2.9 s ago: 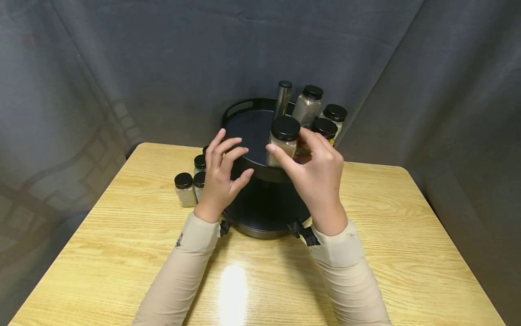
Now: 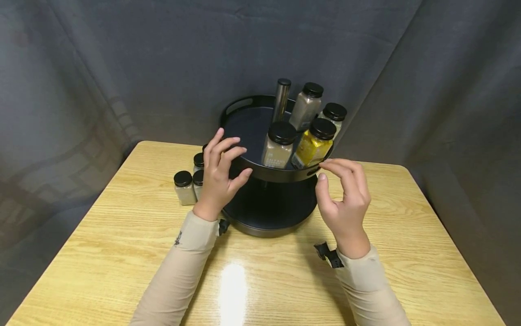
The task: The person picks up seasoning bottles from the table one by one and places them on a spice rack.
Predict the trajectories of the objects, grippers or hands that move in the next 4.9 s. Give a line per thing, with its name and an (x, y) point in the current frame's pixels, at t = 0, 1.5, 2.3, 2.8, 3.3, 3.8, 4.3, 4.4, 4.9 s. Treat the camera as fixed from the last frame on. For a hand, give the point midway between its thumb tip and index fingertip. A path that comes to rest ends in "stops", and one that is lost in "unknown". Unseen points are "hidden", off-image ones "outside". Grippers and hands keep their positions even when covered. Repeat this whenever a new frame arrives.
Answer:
right hand: (327, 169) (309, 213) (309, 217) stops

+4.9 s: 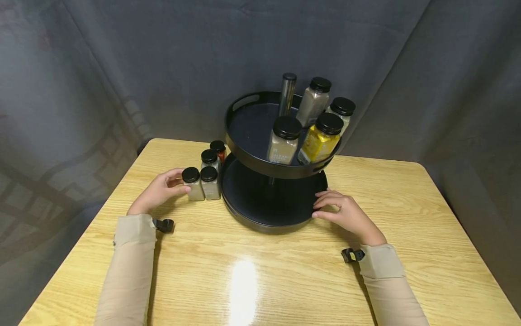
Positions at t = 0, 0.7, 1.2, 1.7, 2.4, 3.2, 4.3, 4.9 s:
beige seasoning bottle with black cap: (193, 184) (191, 184) (188, 185) (184, 185) (196, 188) (224, 188) (254, 194) (265, 203)
left hand: (190, 182) (188, 182) (183, 182) (179, 181) (192, 185) (221, 186) (250, 191) (265, 203)

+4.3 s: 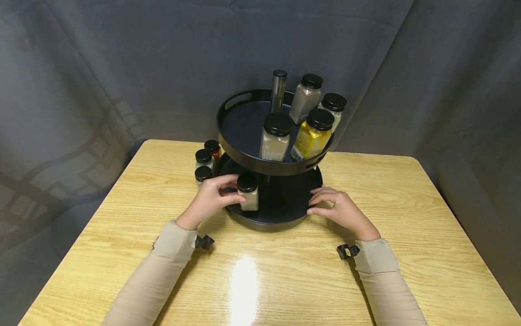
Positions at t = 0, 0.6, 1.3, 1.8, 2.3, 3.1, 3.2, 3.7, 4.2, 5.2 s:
beige seasoning bottle with black cap: (248, 192) (260, 201) (266, 205) (268, 207) stops
left hand: (245, 190) (259, 201) (267, 207) (269, 211) stops

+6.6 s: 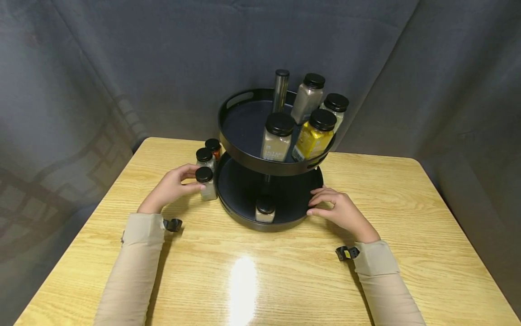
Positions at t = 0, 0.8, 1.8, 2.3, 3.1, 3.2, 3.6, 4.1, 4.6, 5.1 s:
gray seasoning bottle with black cap: (206, 183) (204, 183) (204, 173) (213, 172) (224, 178) (225, 179) (230, 184) (233, 189) stops
left hand: (204, 179) (202, 179) (200, 169) (209, 170) (222, 176) (223, 177) (228, 182) (231, 186) stops

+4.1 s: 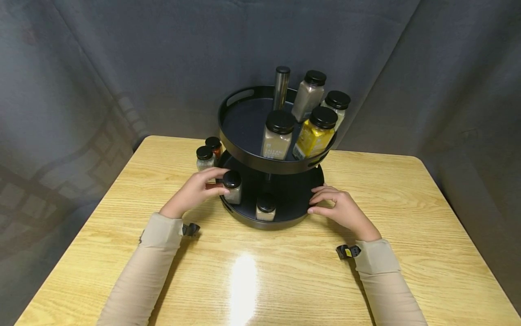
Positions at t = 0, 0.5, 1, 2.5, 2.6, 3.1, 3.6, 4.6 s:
gray seasoning bottle with black cap: (232, 187) (232, 189) (233, 189) (234, 198) stops
left hand: (232, 185) (232, 187) (232, 186) (224, 195) (225, 197) (232, 208) (236, 212) (211, 167)
right hand: (314, 210) (314, 210) (314, 210) (317, 203) (317, 201) (317, 189) (319, 201) (317, 209)

